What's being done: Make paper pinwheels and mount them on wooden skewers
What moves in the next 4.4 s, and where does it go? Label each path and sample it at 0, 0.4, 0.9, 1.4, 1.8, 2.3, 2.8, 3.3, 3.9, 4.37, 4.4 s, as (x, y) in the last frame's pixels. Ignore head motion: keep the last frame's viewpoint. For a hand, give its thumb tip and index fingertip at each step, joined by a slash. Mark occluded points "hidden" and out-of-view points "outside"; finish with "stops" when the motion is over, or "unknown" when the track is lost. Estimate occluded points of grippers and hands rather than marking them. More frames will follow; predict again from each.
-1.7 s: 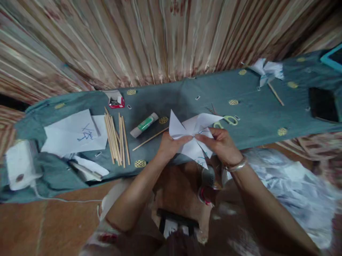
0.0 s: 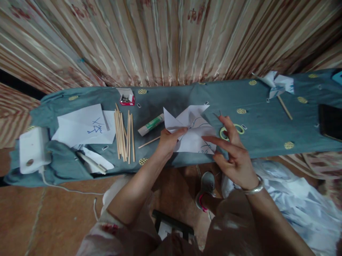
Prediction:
white paper pinwheel: (189, 130) (188, 129) (192, 132) (194, 133) (196, 134) (198, 135) (197, 135) (169, 119) (172, 127) (179, 129) (179, 129)
left hand: (190, 129)/(186, 128) (188, 128)/(184, 126) (194, 134)/(190, 132) (196, 136)/(192, 136) (199, 137)/(194, 136) (199, 139)/(194, 137) (199, 139)/(194, 137) (169, 120)/(164, 116) (173, 127)/(168, 124) (179, 131)/(176, 130) (179, 131)/(176, 131)
right hand: (213, 150)/(201, 140) (216, 151)/(207, 140) (206, 147)/(199, 145) (202, 142)/(197, 141) (202, 140)/(199, 142) (202, 141)/(200, 144) (200, 141)/(199, 143) (225, 131)/(222, 130) (202, 135)/(199, 134) (198, 136)/(197, 135) (195, 138)/(193, 136)

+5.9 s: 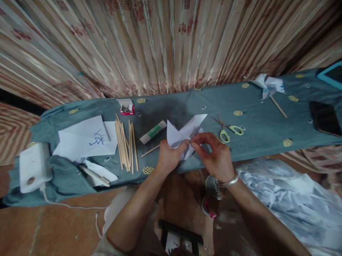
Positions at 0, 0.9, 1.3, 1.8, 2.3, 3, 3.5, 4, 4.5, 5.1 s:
white paper pinwheel: (185, 137) (187, 139) (187, 139) (189, 141) (191, 142) (192, 144) stops
left hand: (188, 141)/(186, 141) (190, 144)/(187, 143) (191, 146)/(187, 141) (191, 145)/(186, 142) (192, 146)/(187, 142) (194, 146)/(189, 141) (194, 147)/(188, 144) (192, 147)/(188, 146) (191, 146)/(186, 145) (191, 143)/(186, 147)
right hand: (194, 143)/(193, 142) (193, 144)/(195, 143) (194, 144)/(196, 143) (192, 144)/(206, 121) (194, 146)/(209, 121) (193, 147)/(207, 122) (195, 146)/(204, 124) stops

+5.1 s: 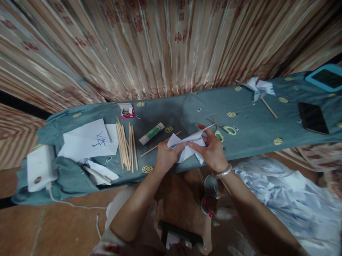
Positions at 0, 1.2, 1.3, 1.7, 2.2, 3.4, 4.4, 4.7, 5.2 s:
white paper pinwheel: (188, 144) (187, 144) (187, 144) (187, 146) (185, 149) (215, 143) (202, 160) stops
wooden skewer: (159, 145) hidden hidden hidden hidden (181, 140) (194, 148) stops
left hand: (186, 143)/(182, 146) (187, 146)/(183, 142) (187, 146)/(183, 143) (187, 148)/(182, 146) (188, 152)/(182, 148) (185, 139)/(185, 137) (189, 156)/(186, 159) (187, 157)/(180, 157) (191, 161)/(181, 154)
right hand: (188, 143)/(197, 127) (187, 144)/(190, 136) (187, 145)/(190, 137) (187, 148)/(190, 140) (185, 152)/(186, 141) (218, 145)/(214, 136) (207, 160)/(209, 141) (205, 157)/(213, 135) (207, 159)/(214, 135)

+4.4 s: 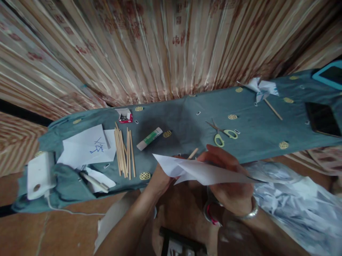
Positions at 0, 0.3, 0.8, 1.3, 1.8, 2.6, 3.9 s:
white paper pinwheel: (199, 171) (199, 169) (200, 169) (199, 169) (197, 165) (190, 154) (183, 160)
wooden skewer: (191, 156) (192, 155) (193, 155) (194, 155) (194, 155) (174, 186) (173, 192)
left hand: (186, 164)/(183, 167) (184, 166)/(177, 164) (188, 170)/(179, 162) (188, 172)/(181, 160) (189, 171)/(182, 162) (181, 173)/(181, 177) (180, 178)/(180, 176)
right hand: (204, 170)/(205, 150) (202, 167)/(209, 144) (205, 169)/(210, 145) (202, 167)/(209, 144) (202, 165)/(207, 143) (191, 154)/(192, 151) (182, 163)/(185, 157)

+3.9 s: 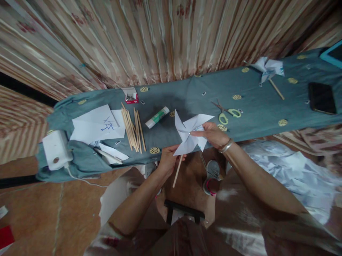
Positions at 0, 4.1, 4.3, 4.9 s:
white paper pinwheel: (190, 133) (183, 141) (183, 140) (185, 120)
wooden skewer: (181, 161) (186, 169) (186, 169) (186, 155)
left hand: (188, 148)/(187, 148) (188, 153)/(186, 156) (188, 153)/(186, 155) (188, 139)/(185, 140)
right hand: (190, 135)/(191, 131) (184, 140)/(185, 136) (184, 141)/(183, 137) (210, 103)/(205, 111)

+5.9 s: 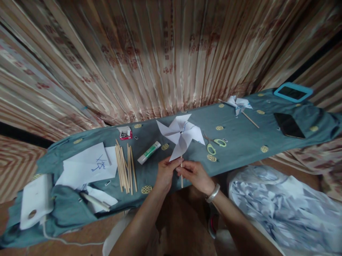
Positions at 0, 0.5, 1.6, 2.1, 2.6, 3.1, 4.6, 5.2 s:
white paper pinwheel: (181, 132) (185, 135) (176, 132) (177, 131) (176, 130) (178, 129) (189, 136) (188, 135)
small metal thumbtack: (181, 132) (185, 135) (176, 132) (178, 131) (176, 130) (178, 129) (189, 136) (188, 135)
right hand: (175, 168)/(178, 176) (211, 136)/(210, 136) (188, 152)/(190, 155) (187, 152)/(187, 159) (180, 173)/(181, 176) (184, 168)/(184, 171) (211, 136)/(212, 137) (203, 143)/(202, 140)

